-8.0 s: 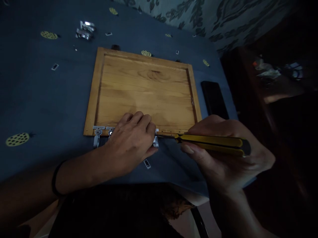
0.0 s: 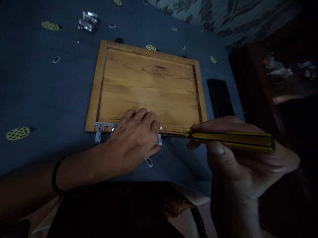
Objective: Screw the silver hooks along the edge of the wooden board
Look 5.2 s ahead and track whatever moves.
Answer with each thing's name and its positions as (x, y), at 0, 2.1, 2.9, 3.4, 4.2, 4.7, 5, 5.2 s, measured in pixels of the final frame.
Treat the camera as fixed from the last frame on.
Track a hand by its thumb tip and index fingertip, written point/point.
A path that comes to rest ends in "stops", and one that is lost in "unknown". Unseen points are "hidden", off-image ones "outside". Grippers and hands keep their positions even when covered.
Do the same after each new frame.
yellow and black screwdriver: (219, 138) (219, 141) (218, 147) (216, 146) (225, 141) (234, 143) (259, 151) (263, 159)
right hand: (197, 138)/(204, 126) (189, 138)/(201, 131) (179, 141)/(198, 151) (180, 139)/(197, 147) (202, 133)/(204, 137) (212, 134)/(218, 136) (271, 141)/(251, 148) unknown

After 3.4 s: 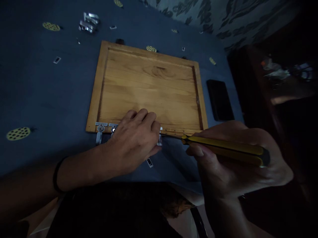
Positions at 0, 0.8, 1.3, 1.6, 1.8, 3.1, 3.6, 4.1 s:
yellow and black screwdriver: (216, 146) (224, 142) (233, 144) (257, 151) (261, 159) (282, 205) (263, 203) (235, 149)
left hand: (157, 142)/(151, 132) (156, 143)/(150, 131) (156, 144)/(150, 131) (154, 144)/(149, 131) (154, 145)/(150, 129) (155, 141)/(150, 125) unknown
right hand: (180, 139)/(197, 147) (202, 134)/(204, 137) (212, 135)/(218, 137) (269, 141)/(250, 148) unknown

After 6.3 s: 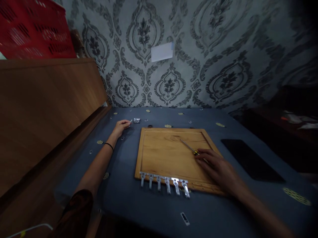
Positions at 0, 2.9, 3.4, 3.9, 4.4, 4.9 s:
silver metal hook: hidden hidden (169, 144) (189, 169) (212, 197) (202, 194)

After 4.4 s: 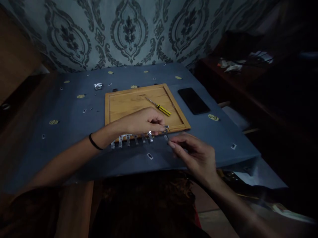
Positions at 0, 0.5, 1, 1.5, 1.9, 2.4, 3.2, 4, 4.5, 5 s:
silver metal hook: (167, 134) (162, 134) (158, 132) (158, 132) (158, 132) (158, 132) (160, 132) (158, 135) stops
left hand: (164, 129)/(156, 134) (148, 119)/(148, 122) (155, 145)/(149, 134) (157, 146)/(153, 134) (158, 144)/(153, 135) (156, 141)/(153, 134) (155, 140)/(156, 132) (155, 141)/(156, 133) stops
right hand: (167, 142)/(167, 143) (161, 139)/(163, 146) (156, 137)/(158, 144) (156, 137)/(159, 146) (157, 138)/(159, 146) (158, 137)/(159, 145) (166, 139)/(160, 134) (167, 143)/(157, 135) stops

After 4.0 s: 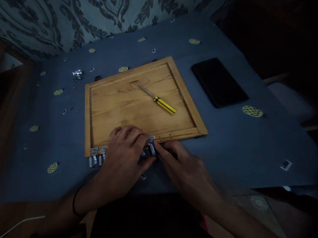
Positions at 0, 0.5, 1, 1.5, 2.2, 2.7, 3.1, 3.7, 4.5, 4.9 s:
yellow and black screwdriver: (158, 100) (158, 100) (158, 100) (157, 100) (223, 114) (185, 120) (180, 121) (174, 129) (169, 132) (167, 134)
left hand: (149, 152)/(150, 142) (150, 151)/(149, 142) (151, 152)/(148, 144) (151, 152)/(148, 144) (152, 154)/(148, 143) (153, 153)/(148, 142) (153, 154)/(147, 142) (129, 144)/(133, 141) (157, 154)/(147, 140) (156, 153)/(147, 140)
right hand: (165, 157)/(152, 144) (166, 156)/(151, 145) (164, 154)/(151, 145) (168, 112)/(165, 98) unknown

